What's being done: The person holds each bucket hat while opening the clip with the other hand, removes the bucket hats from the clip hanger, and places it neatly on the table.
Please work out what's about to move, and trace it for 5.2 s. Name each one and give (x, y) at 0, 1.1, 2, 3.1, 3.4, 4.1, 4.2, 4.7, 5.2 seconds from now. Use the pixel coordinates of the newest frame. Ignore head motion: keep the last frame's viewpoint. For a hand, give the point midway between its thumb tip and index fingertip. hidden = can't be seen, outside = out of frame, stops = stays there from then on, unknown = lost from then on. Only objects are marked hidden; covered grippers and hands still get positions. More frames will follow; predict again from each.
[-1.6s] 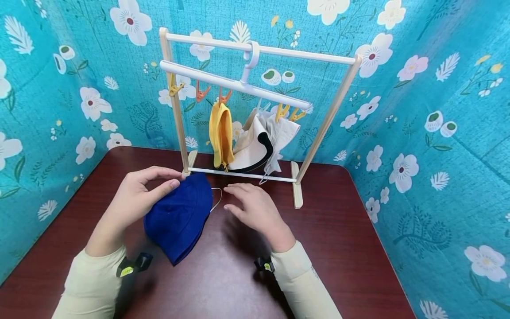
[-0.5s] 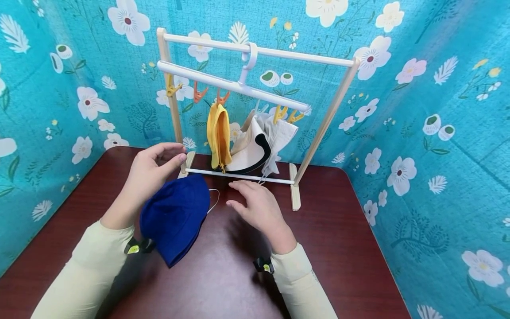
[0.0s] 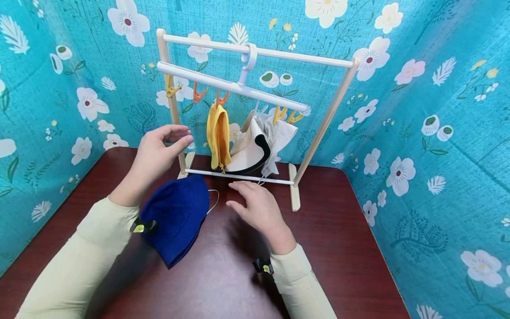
left hand: (195, 132) (209, 114) (220, 97) (233, 98) stops

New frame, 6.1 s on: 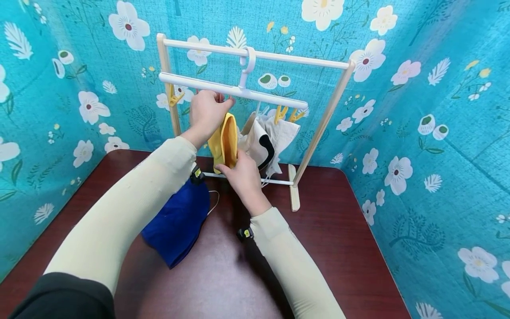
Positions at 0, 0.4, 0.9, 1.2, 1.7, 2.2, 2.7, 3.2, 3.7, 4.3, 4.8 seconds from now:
yellow bucket hat: (224, 142) (222, 143) (221, 145) (221, 145) (221, 146) (221, 147) (222, 148) (222, 150) (222, 152) (222, 156) (227, 158)
right hand: (228, 159) (230, 156) (234, 159) (235, 159) (236, 161) (237, 162) (237, 163) (238, 166) (237, 169) (238, 172) (243, 177)

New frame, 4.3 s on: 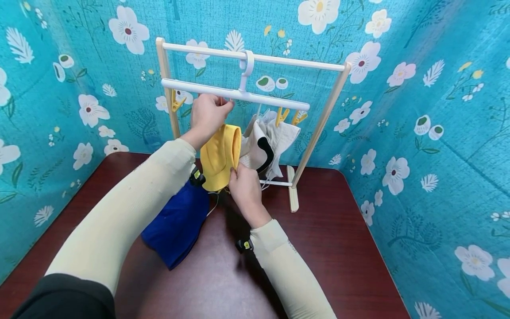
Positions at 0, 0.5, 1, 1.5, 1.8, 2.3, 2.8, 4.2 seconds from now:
yellow bucket hat: (221, 157) (225, 159) (229, 160) (230, 160) (231, 163) (231, 167) stops
white clip hanger with colored clips: (236, 95) (236, 95) (235, 94) (234, 94) (232, 93) (230, 93) (230, 93) (226, 90)
left hand: (234, 107) (235, 107) (235, 106) (234, 106) (232, 104) (230, 103) (230, 104) (220, 120)
right hand: (237, 173) (241, 178) (245, 180) (247, 181) (247, 183) (247, 186) (250, 190) (251, 190)

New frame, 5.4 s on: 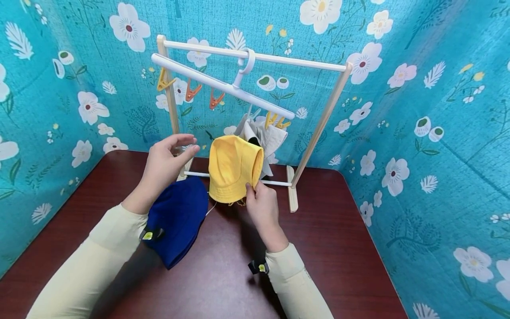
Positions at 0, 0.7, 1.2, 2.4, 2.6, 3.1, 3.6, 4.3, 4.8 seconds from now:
yellow bucket hat: (234, 167) (235, 167) (237, 165) (245, 163) (249, 161) (242, 164) (229, 170) (215, 179) (210, 190)
left hand: (200, 141) (200, 163) (203, 173) (198, 174) (194, 171) (184, 166) (180, 164) stops
right hand: (251, 187) (252, 186) (254, 187) (262, 181) (266, 180) (262, 180) (252, 182) (241, 188) (236, 194)

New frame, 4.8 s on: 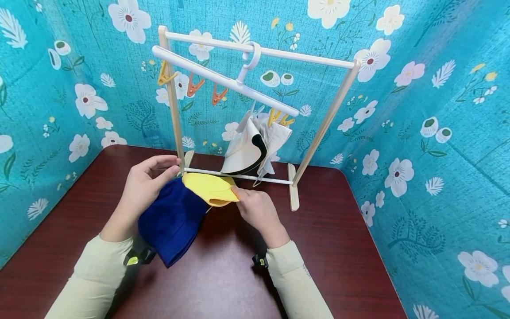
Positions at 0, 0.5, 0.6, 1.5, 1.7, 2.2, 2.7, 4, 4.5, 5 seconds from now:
yellow bucket hat: (211, 189) (211, 196) (211, 197) (212, 205) (212, 208) (213, 216) (212, 221) stops
left hand: (181, 163) (183, 164) (183, 164) (185, 167) (185, 167) (186, 168) (187, 170) (189, 171) (195, 174) (201, 177)
right hand: (238, 193) (237, 200) (237, 201) (237, 214) (238, 217) (242, 223) (242, 226) (250, 193) (256, 184) (258, 181)

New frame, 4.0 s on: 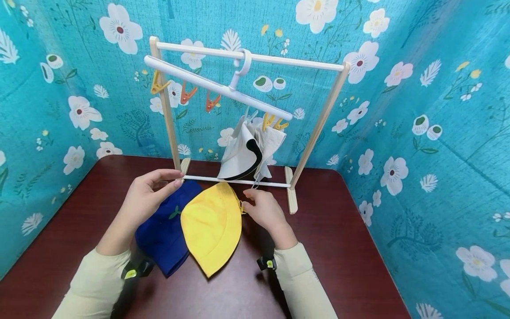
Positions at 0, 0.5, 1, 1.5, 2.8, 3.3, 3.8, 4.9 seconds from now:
left hand: (185, 178) (190, 181) (196, 183) (204, 173) (227, 143) (233, 133) (240, 123) (252, 113)
right hand: (247, 198) (253, 188) (254, 185) stops

